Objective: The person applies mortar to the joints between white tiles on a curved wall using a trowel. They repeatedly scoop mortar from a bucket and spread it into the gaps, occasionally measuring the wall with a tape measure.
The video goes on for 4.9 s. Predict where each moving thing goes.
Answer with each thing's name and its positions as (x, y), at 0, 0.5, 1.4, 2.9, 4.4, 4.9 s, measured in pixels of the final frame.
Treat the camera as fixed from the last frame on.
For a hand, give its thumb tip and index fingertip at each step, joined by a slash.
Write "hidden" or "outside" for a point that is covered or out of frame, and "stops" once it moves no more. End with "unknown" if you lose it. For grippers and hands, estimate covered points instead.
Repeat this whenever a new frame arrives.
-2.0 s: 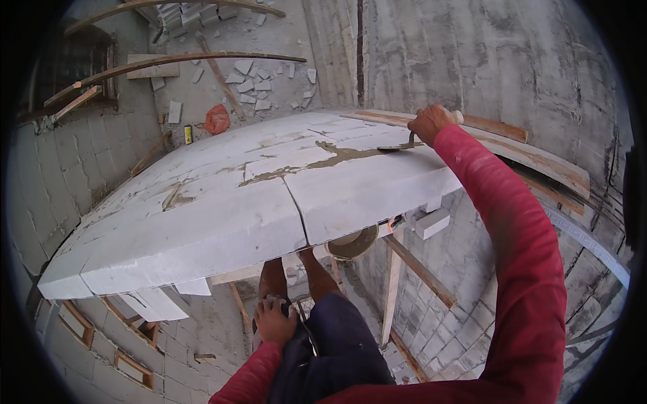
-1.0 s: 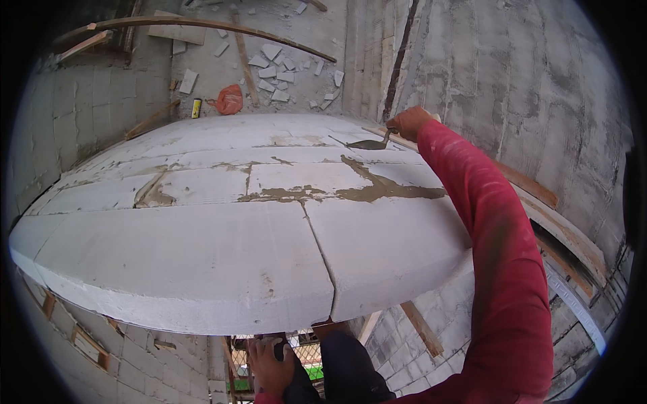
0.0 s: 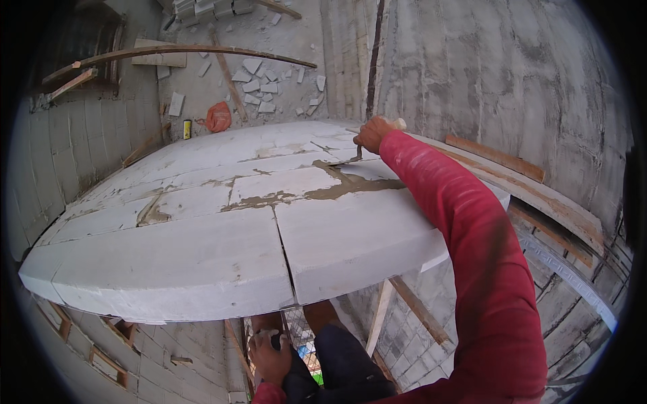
mortar trowel with wooden handle: (356, 158) (367, 149) (439, 293) (335, 279) (280, 212) (275, 201)
left hand: (284, 339)/(274, 333) (279, 337)/(266, 333) (299, 334)/(303, 318) (252, 315)/(281, 300) (210, 339)/(213, 316) (231, 334)/(228, 313)
right hand: (371, 142)/(368, 143) (376, 137)/(377, 141) (429, 313)/(438, 302) (327, 296)/(332, 292) (266, 232)/(266, 223) (257, 220)/(263, 210)

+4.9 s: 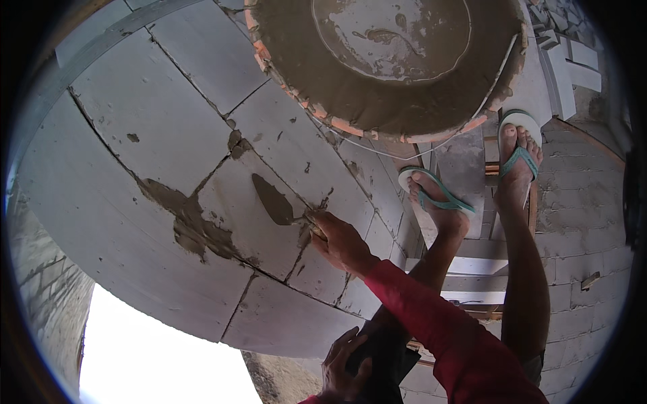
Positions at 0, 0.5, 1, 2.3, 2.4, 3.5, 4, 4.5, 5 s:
mortar trowel with wooden handle: (282, 210) (259, 216) (386, 71) (269, 163) (260, 170) (275, 198) (284, 229) (469, 43) hidden
left hand: (375, 358)/(365, 335) (380, 360)/(373, 337) (389, 357)/(383, 338) (372, 357)/(366, 336) (372, 358)/(366, 336) (386, 357)/(381, 337) (394, 357)/(389, 337) (395, 358)/(389, 336) (397, 359)/(396, 328)
right hand: (310, 229)/(309, 210) (294, 249)/(289, 222) (439, 70)/(444, 51) (298, 187)/(303, 177) (290, 195)/(295, 182) (301, 226)/(306, 209) (328, 249)/(325, 226) (514, 48)/(499, 18) unknown

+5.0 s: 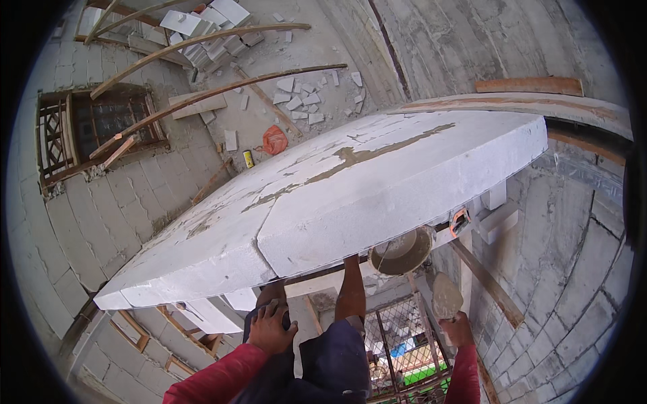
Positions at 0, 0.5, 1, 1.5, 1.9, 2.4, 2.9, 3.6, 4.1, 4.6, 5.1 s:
mortar trowel with wooden handle: (448, 302) (436, 125) (370, 137) (366, 135) (349, 150) (361, 136) (351, 154) (371, 123) (347, 122) (485, 284) (483, 226)
left hand: (296, 327)/(286, 308) (317, 336)/(304, 326) (320, 341)/(309, 333) (319, 340)/(308, 333) (321, 336)/(309, 331) (321, 336)/(310, 329) (319, 335)/(307, 325) (316, 327)/(301, 319) (302, 326)/(289, 315) (274, 317)/(268, 304) (309, 294)/(309, 282)
right hand: (438, 321)/(439, 311) (468, 118)/(458, 109) (381, 116)/(380, 118) (378, 113)/(378, 116) (362, 140)/(361, 139) (365, 116)/(368, 116) (358, 136)/(357, 134) (373, 106)/(378, 107) (376, 99)/(365, 93) (455, 301)/(463, 299) (462, 238)/(466, 240)

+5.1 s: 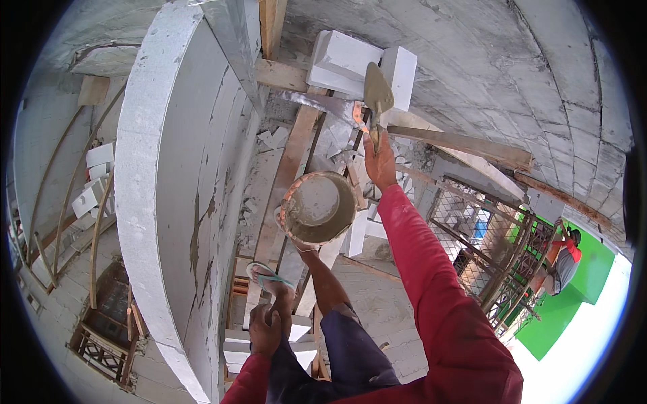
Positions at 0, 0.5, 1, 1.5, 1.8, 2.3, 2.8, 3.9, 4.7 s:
mortar trowel with wooden handle: (378, 103) (346, 44) (370, 73) (385, 141) (353, 140) (338, 148) (343, 143) (388, 223) (397, 250)
small block chip: hidden hidden hidden hidden hidden hidden hidden (98, 283) (199, 199)
left hand: (276, 315)/(269, 306) (275, 264)/(274, 257) (324, 100)/(322, 91) (329, 151)/(331, 144) (330, 144)/(330, 130) (326, 145)/(322, 131) (326, 146)/(320, 132) (109, 291)/(113, 284) (197, 199)/(200, 199)
right hand: (365, 140)/(378, 133) (336, 80)/(349, 74) (354, 108)/(365, 95) (369, 176)/(378, 171) (349, 172)/(357, 168) (346, 168)/(352, 169) (348, 161)/(353, 164) (393, 254)/(397, 258) (405, 288)/(408, 274)

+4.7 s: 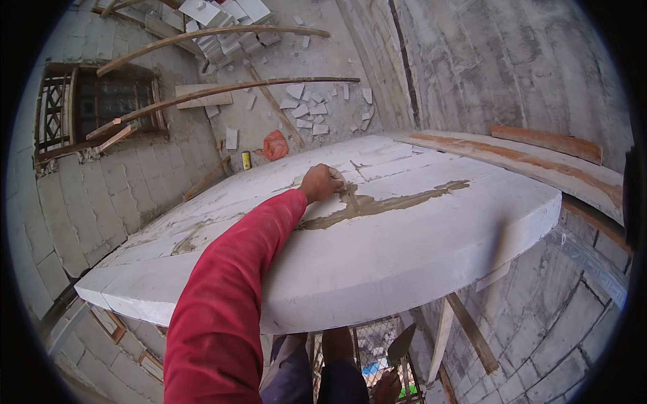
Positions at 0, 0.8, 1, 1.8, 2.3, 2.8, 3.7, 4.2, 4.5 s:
mortar trowel with wooden handle: (397, 352) (415, 351) (442, 361) (370, 171) (397, 173) (367, 174) (368, 176) (370, 173) (364, 170)
left hand: (340, 184)/(340, 187) (345, 170)/(339, 177) (344, 172)/(337, 179) (251, 387)/(250, 374) (324, 369)/(320, 361) (322, 366)/(319, 360) stops
right hand: (381, 377)/(386, 370) (393, 381)/(399, 373) (420, 389)/(426, 384) (390, 154)/(383, 147) (416, 142)/(410, 138) (388, 151)/(381, 149) (381, 148)/(378, 143) (373, 141)/(376, 140) (368, 140)/(371, 140)

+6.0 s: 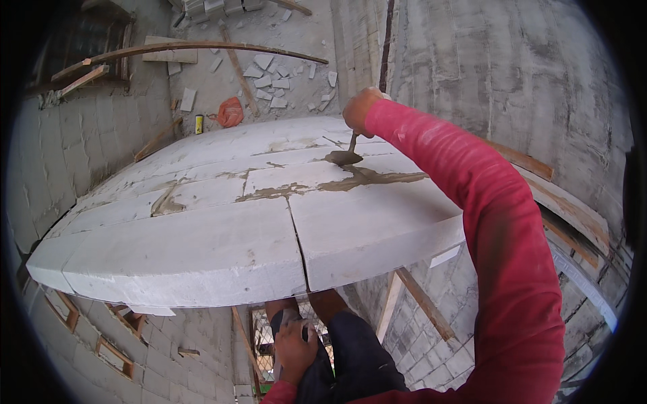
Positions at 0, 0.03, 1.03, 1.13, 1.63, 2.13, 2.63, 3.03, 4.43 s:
mortar trowel with wooden handle: (348, 155) (346, 153) (368, 139) (357, 141) (367, 157) (526, 197) (434, 342) (400, 351) (343, 360)
left hand: (312, 330)/(309, 325) (312, 330)/(308, 325) (308, 329)/(305, 326) (308, 330)/(305, 326) (309, 329)/(305, 324) (297, 332)/(289, 322) (247, 338)/(240, 323) (254, 296)/(251, 273) (190, 250)/(196, 227)
right hand: (364, 128)/(364, 125) (364, 125)/(364, 122) (384, 121)/(387, 117) (371, 125)/(374, 122) (384, 135)/(387, 136) (544, 217)/(552, 199) (430, 360)/(437, 354) (384, 373)/(394, 366) (330, 377)/(333, 372)

